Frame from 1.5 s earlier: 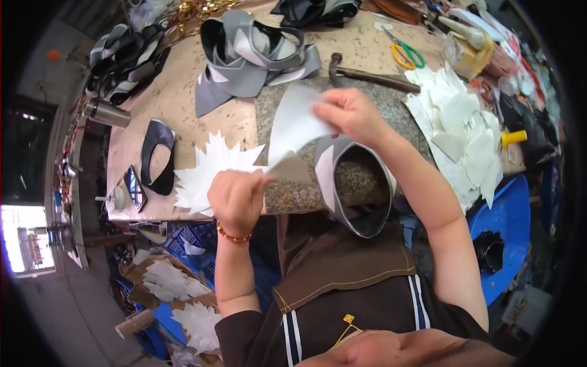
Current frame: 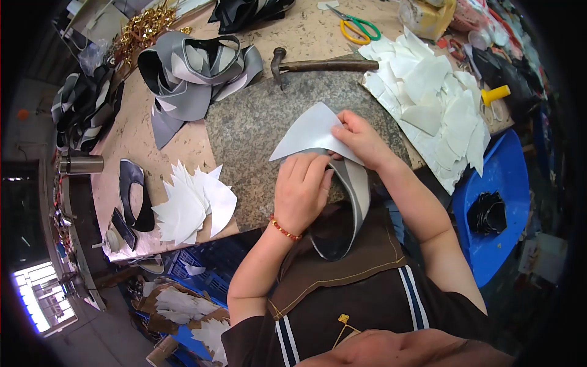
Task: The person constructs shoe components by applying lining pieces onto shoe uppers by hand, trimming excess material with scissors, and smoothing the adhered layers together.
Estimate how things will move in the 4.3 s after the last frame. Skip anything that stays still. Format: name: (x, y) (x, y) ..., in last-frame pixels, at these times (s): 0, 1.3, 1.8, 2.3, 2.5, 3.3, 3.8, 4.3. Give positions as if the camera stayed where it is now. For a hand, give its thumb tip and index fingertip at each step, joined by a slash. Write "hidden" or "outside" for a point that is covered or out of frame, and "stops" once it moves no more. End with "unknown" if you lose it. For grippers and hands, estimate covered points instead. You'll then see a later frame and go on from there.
gray and black shoe upper: (341, 202) (330, 211) (318, 196) (304, 181) (282, 181) (325, 131) (331, 135) (320, 142)
white pointed toe lining: (310, 133) (325, 159) (297, 144) (323, 139) (333, 137) (370, 130) (374, 126) (358, 124)
off-white heel stiffener piece: (422, 119) (422, 119) (422, 119) (422, 119) (422, 119) (422, 119) (403, 126) (384, 139)
left hand: (324, 174)/(326, 157) (283, 184)/(280, 179) (319, 260)/(338, 228) (334, 195)/(294, 131) (323, 165)/(314, 132) (264, 136)/(277, 128) (354, 161)/(359, 138) (295, 119)/(266, 107)
right hand: (331, 129)/(328, 126) (355, 161)/(351, 148) (332, 144)/(326, 136) (330, 190)/(341, 176) (326, 168)/(334, 160) (442, 115)/(444, 100) (423, 133)/(425, 118) (400, 152)/(402, 149)

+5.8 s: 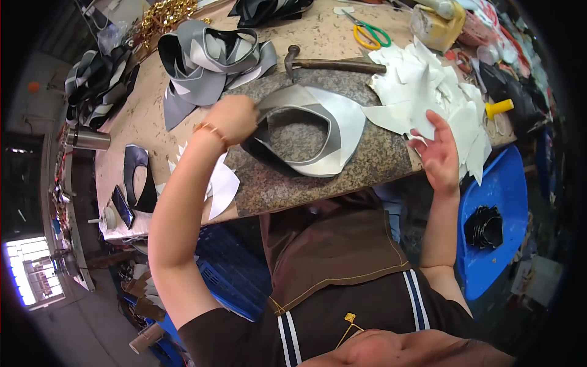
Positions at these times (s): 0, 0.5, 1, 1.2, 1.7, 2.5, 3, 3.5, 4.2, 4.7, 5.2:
gray and black shoe upper: (301, 131) (279, 123) (321, 122) (312, 133) (317, 127) (319, 135) (320, 132) (305, 116) (289, 122) (289, 122) (302, 173)
white pointed toe lining: (346, 119) hidden hidden hidden hidden hidden hidden (350, 103) (329, 108) (329, 108) (332, 173)
off-white heel stiffener piece: (417, 138) (326, 206) (284, 161) (281, 158) (282, 160) (283, 162) (281, 164) hidden hidden hidden hidden
off-white heel stiffener piece: (392, 117) (392, 117) (392, 117) (392, 117) (392, 117) (392, 117) (392, 117) (392, 117) (390, 95) (410, 125) (342, 134)
left hand: (258, 114)/(246, 118) (256, 162)/(224, 133) (258, 159)/(255, 135) (254, 159)/(250, 133) (255, 161)/(250, 133) (258, 164)/(253, 133) (262, 163)/(252, 131) (278, 137)/(234, 98) (397, 110)/(389, 110) (326, 173)/(312, 120) (298, 187)/(289, 162)
right hand: (426, 150)/(429, 117) (322, 195)/(318, 192) (289, 154)/(288, 145) (280, 148)/(284, 145) (285, 155)/(290, 146) (285, 154)/(287, 144) (283, 158)/(288, 154) (301, 167)/(296, 160) (404, 95)/(397, 91) (412, 109)/(404, 108) (355, 137)/(356, 130)

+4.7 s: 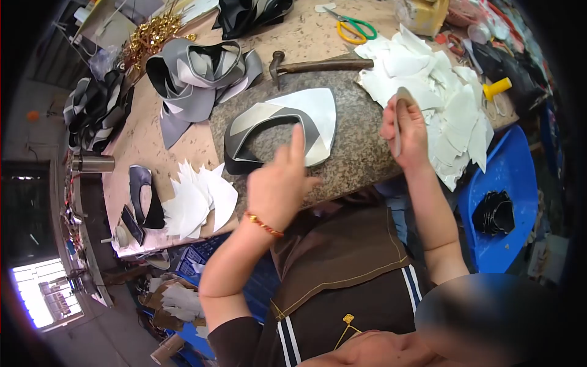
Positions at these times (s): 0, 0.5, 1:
gray and black shoe upper: (278, 128) (297, 180) (304, 180)
white pointed toe lining: (317, 112) (328, 175) (316, 205)
off-white heel stiffener piece: (401, 119) (333, 137) (309, 170)
left hand: (317, 179)/(296, 128) (290, 196)/(279, 173) (307, 170)/(278, 137)
right hand: (400, 103)/(392, 103) (344, 140)/(345, 131) (323, 187)/(315, 178)

